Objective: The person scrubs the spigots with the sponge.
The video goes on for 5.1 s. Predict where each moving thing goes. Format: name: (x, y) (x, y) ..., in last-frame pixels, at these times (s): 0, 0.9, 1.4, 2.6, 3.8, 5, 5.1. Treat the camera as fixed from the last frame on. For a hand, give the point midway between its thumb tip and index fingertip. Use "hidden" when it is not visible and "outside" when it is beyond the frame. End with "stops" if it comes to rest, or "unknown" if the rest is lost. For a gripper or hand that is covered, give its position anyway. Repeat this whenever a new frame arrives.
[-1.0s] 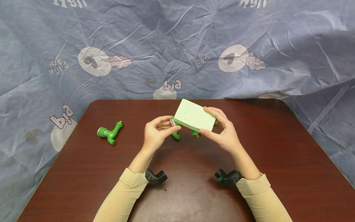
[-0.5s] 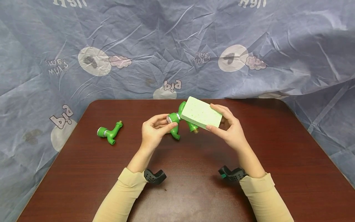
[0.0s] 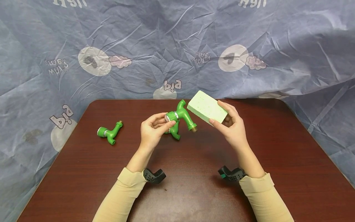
pale green sponge: (207, 108) (199, 115) (199, 115) (208, 107) (211, 108) (199, 115) (199, 115)
green plastic spigot: (181, 115) (177, 118) (176, 118) (176, 117) (182, 119) (180, 124) (178, 126)
left hand: (175, 119) (180, 125) (179, 123) (178, 125) (182, 123) (179, 121) (180, 121)
right hand: (217, 112) (210, 116) (210, 116) (219, 110) (222, 110) (210, 116) (210, 116)

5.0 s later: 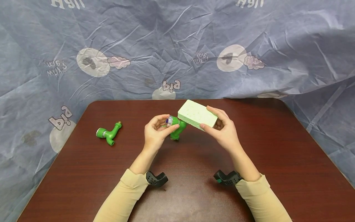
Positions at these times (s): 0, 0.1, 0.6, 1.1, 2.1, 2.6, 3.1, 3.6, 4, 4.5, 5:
pale green sponge: (197, 115) (197, 115) (196, 115) (189, 120) (194, 117) (193, 117) (203, 111) stops
green plastic spigot: (178, 124) (177, 126) (177, 126) (174, 129) (172, 127) (171, 126) (172, 123) (163, 120) (154, 120) (150, 121) (146, 125)
left hand: (177, 121) (178, 121) (179, 123) (180, 124) (179, 125) (178, 124) (174, 120) (161, 113) (150, 113) (146, 115) (142, 119)
right hand: (208, 116) (208, 116) (207, 117) (201, 122) (204, 119) (203, 119) (214, 113) unknown

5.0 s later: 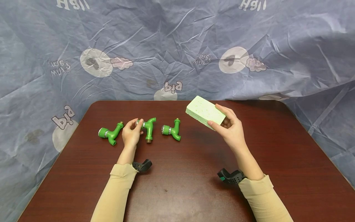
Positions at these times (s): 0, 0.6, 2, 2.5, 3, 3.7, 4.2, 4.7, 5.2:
pale green sponge: (205, 112) (205, 112) (204, 113) (204, 113) (204, 113) (204, 112) (202, 114) (197, 117) (207, 110)
green plastic spigot: (174, 131) (174, 131) (174, 131) (174, 131) (177, 131) (178, 128) (183, 123) (179, 124) (187, 122)
left hand: (144, 119) (143, 121) (167, 125) (168, 126) (173, 130) (174, 127) (177, 123) stops
right hand: (216, 113) (216, 114) (215, 114) (215, 114) (215, 114) (215, 114) (213, 115) (207, 120) (217, 113)

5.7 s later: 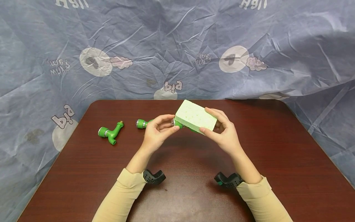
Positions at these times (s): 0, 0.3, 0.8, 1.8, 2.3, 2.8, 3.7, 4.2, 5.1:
pale green sponge: (196, 117) (205, 110) (201, 112) (198, 116) (200, 115) (200, 115) (198, 119) (198, 119) (197, 115)
green plastic spigot: (179, 125) (190, 124) (188, 125) (181, 130) (179, 127) (180, 127) (179, 127) (177, 127) (176, 124)
right hand: (207, 119) (216, 112) (213, 115) (209, 118) (210, 116) (210, 117) stops

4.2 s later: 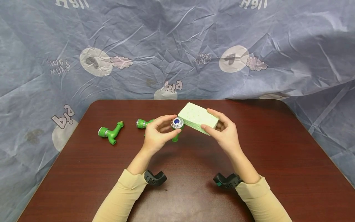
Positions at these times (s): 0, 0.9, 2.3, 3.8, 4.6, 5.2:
left hand: (181, 124) (178, 121) (175, 118) (175, 119) (171, 119) (176, 121)

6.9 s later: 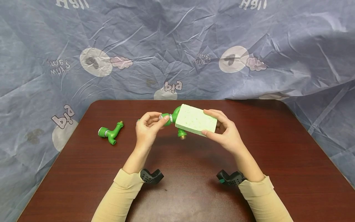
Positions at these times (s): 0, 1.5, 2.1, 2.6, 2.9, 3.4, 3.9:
green plastic spigot: (174, 118) (173, 120) (174, 120) (174, 123) (173, 122) (170, 120) (167, 119)

